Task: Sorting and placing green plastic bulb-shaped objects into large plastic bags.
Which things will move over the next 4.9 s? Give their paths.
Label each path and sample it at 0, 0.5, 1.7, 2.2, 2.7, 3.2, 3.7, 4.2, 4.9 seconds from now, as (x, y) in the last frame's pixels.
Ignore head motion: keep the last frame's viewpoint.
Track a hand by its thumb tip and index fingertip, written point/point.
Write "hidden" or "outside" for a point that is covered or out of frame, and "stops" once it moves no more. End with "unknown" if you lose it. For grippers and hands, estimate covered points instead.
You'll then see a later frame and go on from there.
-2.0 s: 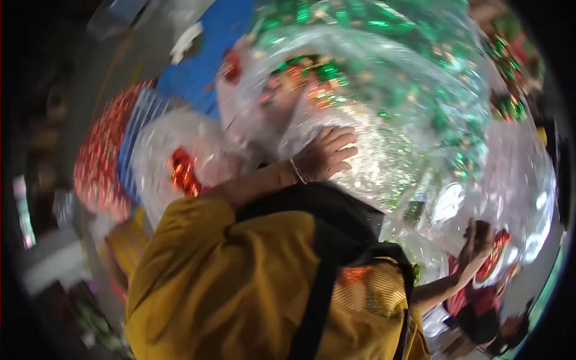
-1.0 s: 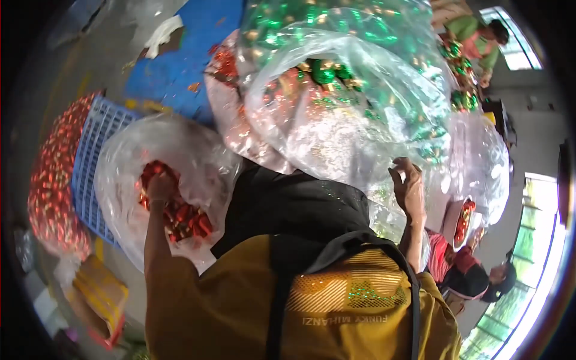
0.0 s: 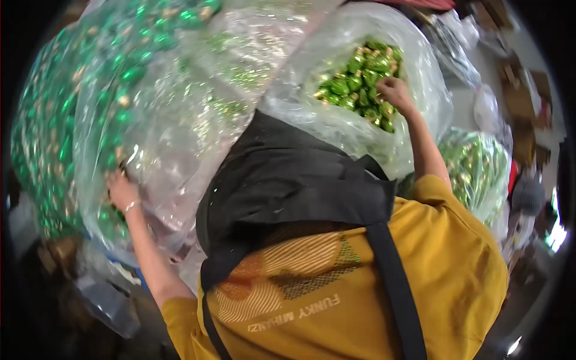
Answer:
clear plastic tub: (169, 153) (169, 153) (184, 173) (190, 170) (202, 177) (194, 182) (163, 192) (168, 184) (170, 191)
red glitter bulb: (134, 224) (139, 231) (151, 248) (151, 248) (189, 201) (188, 190) (157, 187) stops
dark green glitter bulb: hidden (122, 202) (175, 195) stops
lime green glitter bulb: hidden hidden (158, 167) (174, 170) (176, 172) stops
left hand: (123, 175)/(118, 171) (109, 223)/(102, 224) (187, 221)/(180, 218) (200, 220)/(191, 218) (215, 216)/(206, 210) (208, 215)/(202, 209) (155, 244)/(146, 233) (170, 205)/(156, 198) (233, 286)/(236, 286)
right hand: (376, 84)/(376, 87) (340, 93)/(342, 86) (161, 189)/(142, 170) (162, 178)/(153, 163) (204, 170)/(200, 162) (198, 186)/(190, 175) (350, 71)/(360, 77) (346, 96)/(356, 88) (306, 91)/(306, 84)

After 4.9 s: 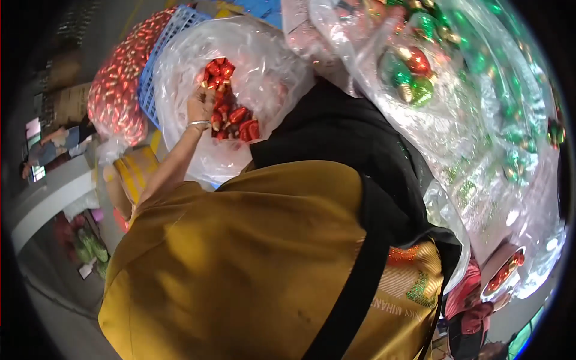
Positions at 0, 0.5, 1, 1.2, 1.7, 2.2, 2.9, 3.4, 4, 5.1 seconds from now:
clear plastic tub: (407, 76) (407, 76) (407, 76) (407, 76) (407, 76) (407, 76) (407, 76) (414, 99) (421, 98) (412, 95)
red glitter bulb: hidden hidden (218, 90) (227, 72) (481, 91) (462, 92) (451, 118) (438, 120) stops
dark green glitter bulb: hidden hidden (425, 10) (430, 16) (503, 122) (495, 123) (491, 100) (450, 96) (439, 75) (458, 96)
lime green glitter bulb: hidden hidden (464, 67) (461, 66) (477, 155) (475, 156) (492, 118) hidden hidden (418, 83)
left hand: (212, 92)/(212, 95) (246, 123)/(238, 117) (227, 99)/(219, 84) (233, 83)/(223, 64) (452, 80)/(464, 61) (450, 91)/(454, 77) (417, 114)/(423, 104) (400, 104)/(412, 102) (406, 109)/(411, 105) (391, 86)/(405, 83)
right hand: (412, 192)/(417, 193) (433, 200)/(431, 199) (414, 16)/(424, 7) (414, 31)/(422, 16) (490, 125)/(496, 100) (475, 122)/(489, 104) (470, 104)/(489, 68) (461, 117)/(455, 114) (445, 109)/(447, 107) (438, 85)/(436, 72)

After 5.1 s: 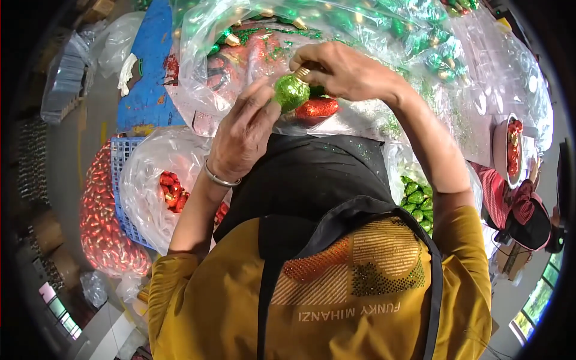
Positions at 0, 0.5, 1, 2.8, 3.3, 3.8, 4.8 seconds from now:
clear plastic tub: (304, 99) (295, 99) (296, 81) stops
lime green glitter bulb: (292, 91) (281, 91) (275, 75) (275, 75) (275, 75) (275, 75) hidden
dark green glitter bulb: hidden hidden (347, 66) (351, 69) (381, 94) (358, 89) (326, 107)
left hand: (272, 114)/(278, 103) (266, 108)/(270, 101) (268, 85)/(275, 65) (202, 203)/(197, 200) (198, 203)/(193, 204) (194, 197)/(189, 198) (289, 71)/(303, 40)
right hand: (306, 78)/(300, 68) (289, 79)/(287, 67) (356, 57)/(358, 50) (364, 81)/(363, 56) (375, 101)/(382, 81) (353, 95)/(365, 76) (331, 132)/(320, 86)

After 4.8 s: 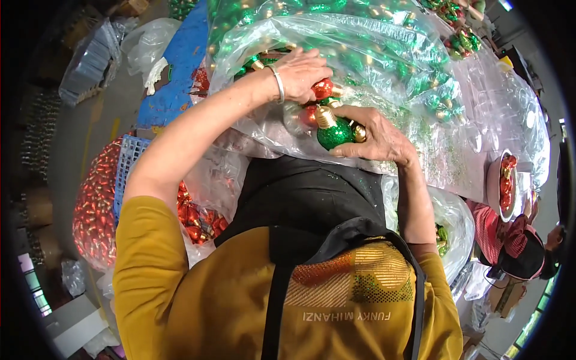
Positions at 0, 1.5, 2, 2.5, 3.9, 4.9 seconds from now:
clear plastic tub: (311, 115) (311, 115) (323, 109) (321, 109) (318, 109) (496, 73)
dark green glitter bulb: (334, 132) (318, 111) (325, 112) (324, 116) hidden hidden
red glitter bulb: (322, 88) (310, 82) (316, 87) (311, 92) hidden hidden
lime green glitter bulb: (356, 132) (349, 75) (341, 94) (330, 84) (338, 93) (497, 81)
left hand: (306, 100)/(321, 75) (313, 96)/(316, 68) (313, 109)/(314, 77) (309, 115)/(326, 74) (306, 117)/(335, 96) (278, 97)/(279, 83)
right hand: (336, 153)/(331, 115) (327, 33)/(326, 46) (338, 64)/(336, 50) (338, 112)/(329, 98) (326, 142)/(327, 133) (496, 97)/(498, 94)

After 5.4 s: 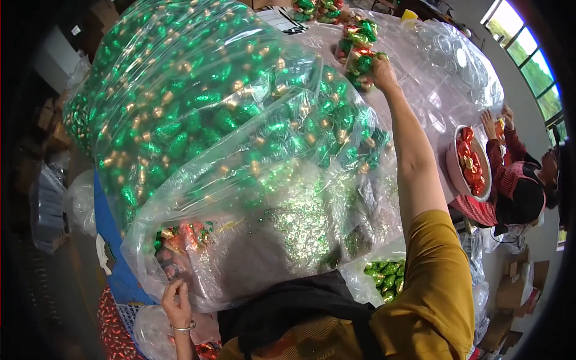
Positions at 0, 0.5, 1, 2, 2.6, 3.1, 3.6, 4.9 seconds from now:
clear plastic tub: hidden hidden hidden (361, 220) (250, 236) (264, 239) stops
large plastic bag of green bulbs: (225, 112) (225, 112) (225, 112) (207, 137) (181, 225) (178, 144) (188, 122) (206, 153)
left hand: (181, 285)/(179, 281) (186, 291)/(185, 287) (205, 335)/(201, 331) (156, 206)/(148, 202) (81, 262)/(83, 255) (201, 240)/(196, 221) (123, 173)/(125, 164) (118, 137)/(130, 127)
right hand: (370, 72)/(372, 64) (431, 146)/(441, 136) (439, 124)/(454, 112) (380, 235)/(385, 232) (249, 280)/(244, 271) (211, 200)/(219, 186) (231, 143)/(223, 124) (268, 99)/(266, 96)

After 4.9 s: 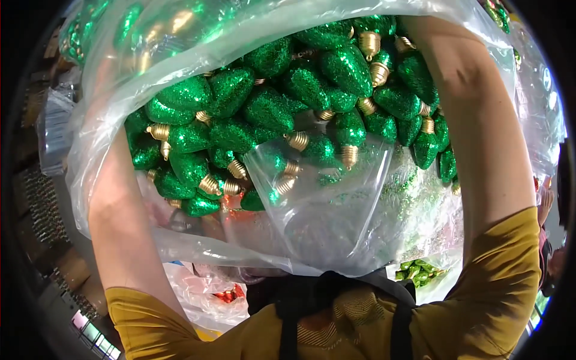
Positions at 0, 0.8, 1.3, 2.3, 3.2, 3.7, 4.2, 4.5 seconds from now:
clear plastic tub: (322, 198) (322, 198) (322, 198) (341, 218) (332, 250) (340, 249) (335, 261) (338, 262)
large plastic bag of green bulbs: (270, 81) (227, 37) (222, 116) (300, 213) (275, 283) stops
left hand: (118, 55)/(140, 34) (135, 54)/(129, 33) (145, 236)/(128, 181) (272, 265)/(269, 259) (310, 275)/(298, 262) (220, 291)/(222, 290) (185, 256)/(187, 251) (180, 262)/(181, 262)
right hand: (415, 50)/(400, 35) outside (430, 0)/outside (356, 271)/(350, 263) (344, 300)/(353, 298) (349, 289)/(349, 288) (344, 294)/(350, 282) (372, 321)/(389, 307)

